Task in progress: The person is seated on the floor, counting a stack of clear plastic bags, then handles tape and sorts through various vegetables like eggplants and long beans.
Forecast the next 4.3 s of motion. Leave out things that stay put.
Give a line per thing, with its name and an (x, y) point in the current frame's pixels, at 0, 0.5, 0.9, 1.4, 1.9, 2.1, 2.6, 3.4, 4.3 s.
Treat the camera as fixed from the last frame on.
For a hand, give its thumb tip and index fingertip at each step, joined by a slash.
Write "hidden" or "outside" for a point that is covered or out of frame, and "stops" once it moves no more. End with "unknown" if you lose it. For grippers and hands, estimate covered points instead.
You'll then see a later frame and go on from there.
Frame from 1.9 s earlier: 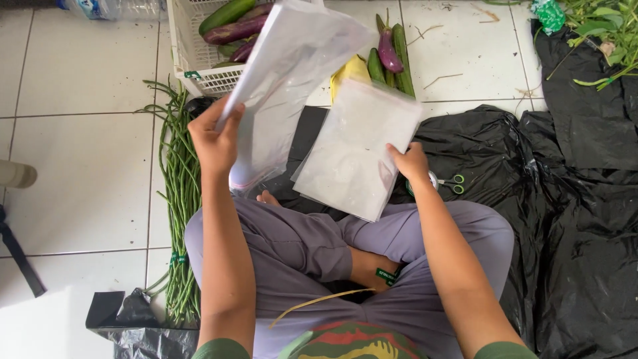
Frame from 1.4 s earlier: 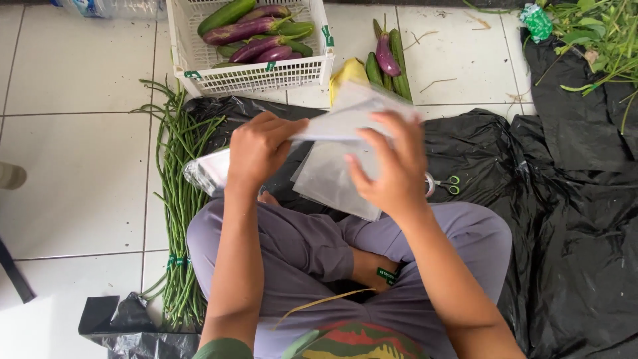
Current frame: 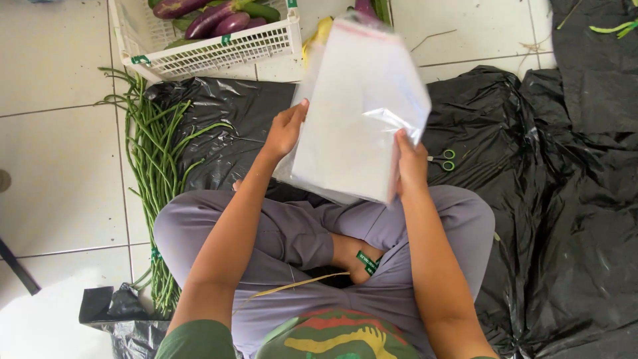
stack of clear plastic bags with pink strips: (361, 112) (443, 96) (434, 98) (417, 102) (389, 114) (378, 116) (350, 120) (345, 130) (362, 88)
stack of plain clear plastic bags: (294, 165) (329, 122) (332, 115) (342, 101) (295, 74) (374, 77) (358, 121) (353, 142) (421, 99)
left hand: (304, 102)/(311, 112) (305, 123)/(289, 112) (320, 129)/(310, 129) (304, 118)/(298, 111) (222, 96)/(218, 89) (298, 98)/(297, 94) (327, 137)/(304, 123) (320, 129)/(311, 129) (324, 110)/(313, 123)
right hand: (396, 130)/(395, 137) (467, 124)/(460, 128) (465, 125)/(460, 126) (452, 120)/(449, 124) (402, 127)/(404, 134) (400, 128)/(397, 137) (390, 117)/(390, 134) (361, 146)/(370, 145) (378, 122)/(386, 138)

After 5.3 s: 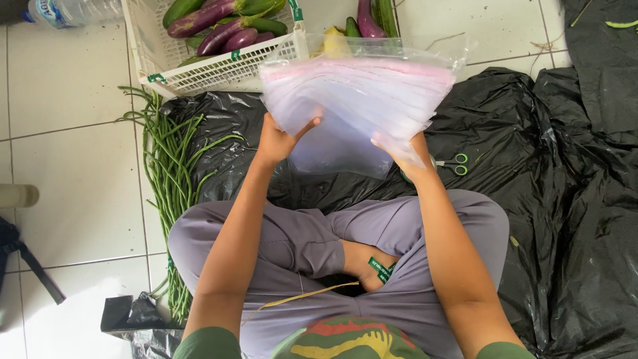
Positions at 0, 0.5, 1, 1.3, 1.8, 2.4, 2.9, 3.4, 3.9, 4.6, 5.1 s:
stack of clear plastic bags with pink strips: (351, 110) (327, 119) (346, 170) (366, 243) outside (461, 297) (558, 199) outside (580, 106) (559, 100) outside
stack of plain clear plastic bags: (351, 110) (335, 124) (345, 159) (364, 216) (384, 317) (448, 259) (508, 182) (623, 93) (544, 102) (518, 110) outside
left hand: (326, 118)/(313, 121) (303, 117)/(292, 119) (297, 163)/(294, 151) (320, 214)/(315, 189) (295, 328)/(296, 285) (370, 241)/(374, 210) (473, 172)/(480, 144) (562, 93)/(564, 79) (490, 116)/(500, 106) (485, 105)/(462, 85) outside
right hand: (377, 137)/(380, 117) (370, 160)/(375, 145) (386, 203)/(398, 206) (409, 266)/(422, 265) (501, 325)/(466, 318) (541, 273)/(556, 234) (630, 220)/(588, 163) outside (559, 225)/(547, 203) (536, 183)/(552, 178) (582, 45)/(579, 47)

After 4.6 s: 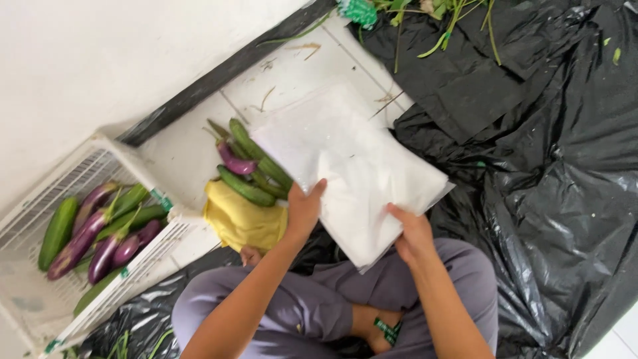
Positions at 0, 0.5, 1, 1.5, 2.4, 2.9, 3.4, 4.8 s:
stack of clear plastic bags with pink strips: (349, 172) (325, 55) (320, 63) (376, 153) stops
stack of plain clear plastic bags: (349, 172) (322, 65) (323, 74) hidden hidden hidden hidden hidden
piece of green printed tape: (387, 330) (387, 330) (387, 330) (387, 330) (387, 330) (402, 314) (404, 315) (385, 260)
left hand: (324, 183)/(309, 173) (283, 103)/(273, 107) (308, 136)/(299, 131) (317, 159)/(321, 146) (371, 302)/(377, 290) (383, 307)/(386, 297) (395, 314)/(390, 304) (378, 260)/(381, 251)
right hand: (388, 209)/(401, 195) (365, 112)/(368, 109) (350, 112)/(360, 114) (390, 210)/(384, 206) (404, 319)/(402, 301) (414, 310)/(401, 296) (415, 311)/(409, 306) (407, 308)/(402, 294)

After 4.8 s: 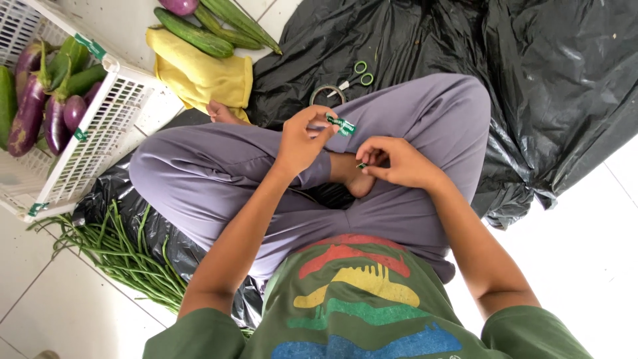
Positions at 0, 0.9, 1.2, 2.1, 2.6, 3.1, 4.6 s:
piece of green printed tape: (342, 126) (348, 140) (346, 135) (345, 130) (348, 124) (339, 119) (193, 109)
left hand: (334, 127)/(336, 116) (343, 142)/(347, 135) (344, 139)/(345, 130) (337, 122)/(334, 121) (341, 125)/(348, 118) (330, 128)/(336, 118) (212, 106)/(212, 103)
right hand: (367, 173)/(362, 160) (355, 140)/(361, 130) (354, 136)/(353, 131) (353, 133)/(351, 133) (354, 128)/(351, 124) (353, 121)/(348, 118) (253, 149)/(252, 144)

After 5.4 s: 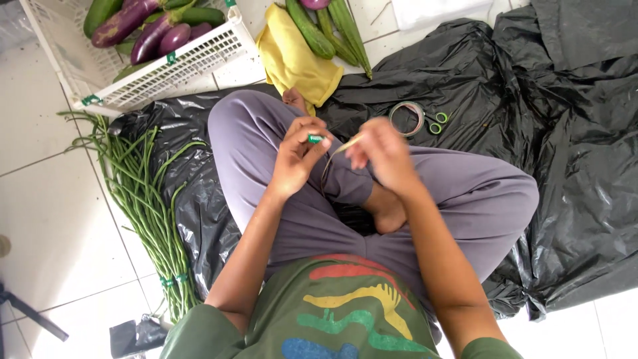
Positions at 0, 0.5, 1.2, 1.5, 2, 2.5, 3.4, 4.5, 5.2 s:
piece of green printed tape: (315, 139) (336, 123) (401, 117) (408, 124) (394, 111) (394, 111) (387, 120) (387, 119) (376, 108)
thin dry yellow stalk: (344, 147) (383, 84) (431, 75) (444, 99) (418, 99) (409, 102) (402, 151) (399, 146) (405, 123)
left hand: (326, 140)/(332, 135) (347, 125)/(354, 123) (403, 123)/(401, 133) (406, 121)/(403, 143) (391, 110)/(399, 113) (390, 113)/(400, 104) (409, 117)/(390, 129) (406, 110)/(391, 134) (402, 104)/(385, 116)
right hand: (366, 134)/(362, 135) (406, 124)/(410, 125) (413, 122)/(398, 127) (414, 123)/(403, 121) (405, 123)/(402, 122) (399, 125)/(396, 122) (403, 130)/(402, 124) (388, 142)/(397, 123) (404, 130)/(403, 119)

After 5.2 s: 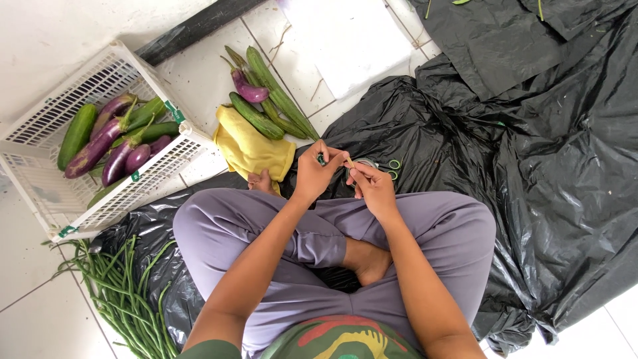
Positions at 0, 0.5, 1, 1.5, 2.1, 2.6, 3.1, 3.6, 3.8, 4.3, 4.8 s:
piece of green printed tape: (321, 159) (309, 154) (319, 156) (327, 147) hidden hidden hidden hidden hidden hidden (350, 154)
thin dry yellow stalk: (350, 166) (342, 159) (360, 156) (373, 232) hidden hidden hidden hidden hidden hidden hidden
green-handled scissors: (387, 169) (387, 169) (387, 169) (387, 169) (387, 169) (387, 169) (363, 163) (385, 149) (406, 145) (439, 140) (419, 163)
nearly empty tape roll: (364, 168) (364, 168) (364, 168) (364, 168) (364, 168) (364, 168) (351, 174) (370, 141) (408, 119) (427, 137) (415, 141)
left hand: (341, 151)/(330, 163) (326, 144)/(316, 158) (338, 152)/(326, 157) (320, 147)/(333, 145) (336, 165)/(338, 160) (339, 166)/(335, 164) (337, 165)/(328, 162) (330, 152)/(328, 154) (329, 146)/(326, 153) (329, 152)/(332, 158) (341, 161)/(340, 145)
right hand: (353, 171)/(349, 163) (351, 171)/(346, 168) (387, 150)/(383, 152) (356, 215)/(360, 220) (344, 180)/(342, 173) (364, 180)/(380, 161) (365, 167)/(387, 150) (381, 144)/(388, 145) (411, 127)/(415, 134) (423, 141)/(452, 143) (361, 157)/(358, 151)

